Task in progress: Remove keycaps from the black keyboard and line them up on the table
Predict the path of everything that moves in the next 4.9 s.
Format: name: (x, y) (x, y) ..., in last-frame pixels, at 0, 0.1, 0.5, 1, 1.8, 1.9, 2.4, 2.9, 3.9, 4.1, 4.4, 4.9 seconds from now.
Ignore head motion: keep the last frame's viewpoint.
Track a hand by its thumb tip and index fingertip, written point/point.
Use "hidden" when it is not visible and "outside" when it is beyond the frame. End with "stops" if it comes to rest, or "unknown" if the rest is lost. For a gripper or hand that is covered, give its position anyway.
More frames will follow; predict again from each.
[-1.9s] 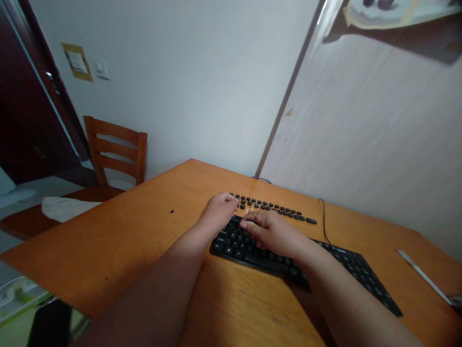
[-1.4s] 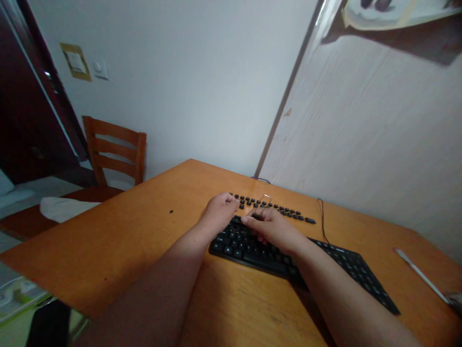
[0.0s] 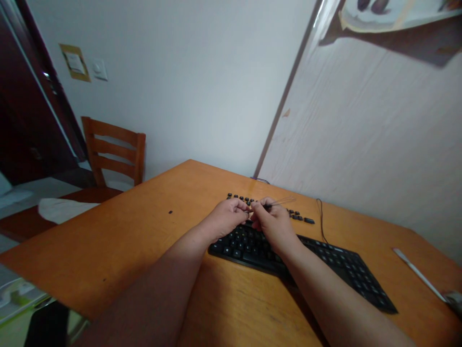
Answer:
wire keycap puller: (268, 206) (268, 206) (273, 204) (261, 214) (265, 204) (262, 205) (256, 205) (254, 204) (272, 193) (279, 197) (279, 203) (266, 217)
black keycap: (246, 212) (246, 212) (244, 210) (246, 211) (254, 205) (253, 205) (248, 208) stops
left hand: (249, 215)/(249, 214) (251, 215)/(249, 210) (245, 215)/(246, 207) (246, 212)/(245, 204) (231, 195)/(230, 193) (228, 195)/(229, 194) (228, 193)/(229, 195) (229, 194)/(229, 195) (230, 195)/(230, 198) (232, 195)/(232, 199) (234, 195)/(233, 198) (244, 206)/(242, 210)
right hand: (252, 202)/(256, 211) (254, 201)/(255, 209) (263, 198)/(258, 202) (249, 217)/(247, 210) (257, 208)/(258, 207) (256, 209)/(257, 208) (251, 210)/(252, 209) (250, 211)/(251, 210) (266, 192)/(262, 197) (277, 190)/(269, 201) (273, 201)/(266, 210) (258, 224)/(255, 230)

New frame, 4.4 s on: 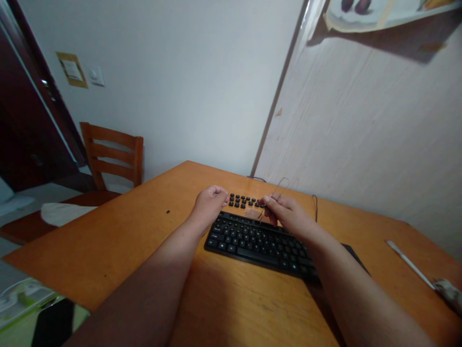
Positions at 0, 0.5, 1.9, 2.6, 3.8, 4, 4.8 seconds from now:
wire keycap puller: (271, 200) (259, 213) (258, 215) (267, 208) (257, 217) (259, 215) (264, 204)
black keycap: hidden hidden hidden (250, 220) (244, 215) (245, 216) (246, 211)
left hand: (228, 194)/(228, 196) (239, 204)/(237, 208) (241, 211)/(240, 215) (245, 217)/(248, 219) (244, 213)/(243, 207) (245, 211)/(243, 206) (235, 206)/(236, 204)
right hand: (265, 198)/(259, 207) (251, 220)/(249, 226) (246, 218)/(250, 224) (253, 210)/(258, 216) (248, 220)/(245, 215) (252, 216)/(250, 216) (259, 211)/(258, 212)

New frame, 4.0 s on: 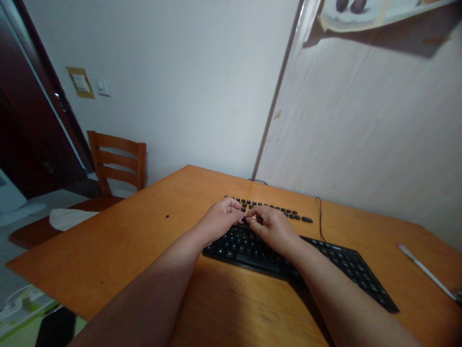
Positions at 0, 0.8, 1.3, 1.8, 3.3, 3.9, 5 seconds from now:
wire keycap puller: (259, 219) (264, 208) (254, 207) (255, 206) (260, 207) (258, 208) (263, 204)
black keycap: (244, 220) (245, 214) (245, 214) (241, 207) (250, 211) stops
left hand: (244, 215)/(242, 209) (234, 210)/(235, 207) (235, 209)/(235, 209) (236, 208)/(236, 207) (230, 201)/(229, 201) stops
right hand: (251, 220)/(249, 220) (260, 214)/(259, 215) (249, 218)/(250, 216) (244, 210)/(244, 209) (254, 214)/(255, 214) (253, 214)/(254, 215) (259, 209)/(259, 212)

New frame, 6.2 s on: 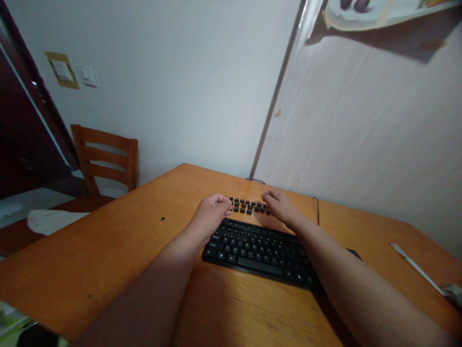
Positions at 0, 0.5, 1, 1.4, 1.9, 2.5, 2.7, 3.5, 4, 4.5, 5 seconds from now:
wire keycap puller: (273, 196) (293, 204) (283, 199) (270, 214) (263, 223) (259, 225) (260, 221) (262, 221) (264, 220) (270, 215) (281, 208)
black keycap: hidden hidden hidden hidden hidden hidden hidden hidden hidden (260, 234) (264, 222)
left hand: (233, 204)/(231, 205) (231, 204)/(230, 204) (230, 190)/(226, 193) (233, 187)/(229, 188) (240, 197)/(238, 200) (241, 200)/(240, 203) (242, 201)/(241, 203) (247, 206)/(247, 210) (247, 209)/(247, 213) (248, 210)/(248, 213) (257, 218)/(260, 216)
right hand: (264, 198)/(263, 202) (292, 193)/(283, 202) (278, 197)/(270, 207) (262, 225)/(258, 224) (258, 231)/(257, 238) (251, 234)/(253, 239) (247, 228)/(253, 233) (250, 231)/(251, 232) (253, 231)/(254, 232) (257, 227)/(260, 231) (265, 212)/(268, 217)

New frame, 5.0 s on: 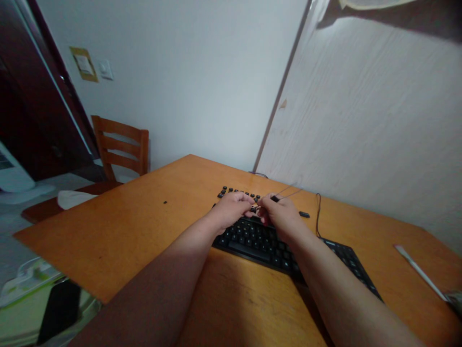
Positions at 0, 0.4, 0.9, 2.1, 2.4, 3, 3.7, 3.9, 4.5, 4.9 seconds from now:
wire keycap puller: (274, 199) (272, 199) (267, 198) (265, 199) (261, 200) (261, 200) (263, 197) (274, 190) (274, 203) (265, 213)
left hand: (251, 207)/(255, 205) (252, 212)/(252, 202) (250, 211)/(251, 200) (236, 189)/(235, 190) (236, 189)/(235, 190) (237, 189)/(236, 191) (238, 190)/(237, 192) (239, 190)/(238, 193) (244, 197)/(242, 200) (244, 198)/(244, 201)
right hand: (259, 202)/(262, 207) (258, 198)/(260, 203) (260, 197)/(256, 202) (260, 206)/(260, 204) (257, 207)/(256, 207) (255, 207)/(254, 207) (258, 200)/(258, 201) (268, 190)/(264, 196) (264, 206)/(263, 212) (256, 220)/(254, 223)

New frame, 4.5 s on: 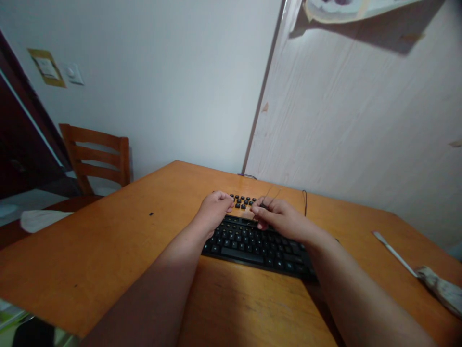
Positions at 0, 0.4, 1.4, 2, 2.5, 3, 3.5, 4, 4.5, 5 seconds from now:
wire keycap puller: (263, 205) (255, 215) (244, 220) (252, 215) (257, 214) (269, 203) (265, 205) (273, 204) (261, 211) (262, 210)
black keycap: hidden hidden hidden hidden hidden (248, 216) (246, 209) (244, 209) (244, 208) (246, 206)
left hand: (234, 201)/(232, 204) (234, 202)/(234, 205) (235, 204)/(234, 207) (235, 204)/(235, 208) (240, 210)/(240, 213) (242, 211)/(244, 213) (247, 214)/(245, 210) (243, 213)/(242, 207) (245, 213)/(242, 208) (245, 210)/(242, 206)
right hand: (253, 209)/(253, 215) (247, 224)/(246, 227) (238, 226)/(241, 234) (240, 219)/(244, 225) (245, 221)/(247, 224) (254, 205)/(257, 213) (250, 202)/(253, 211) (259, 197)/(256, 202) (249, 213)/(248, 208) (251, 213)/(250, 209)

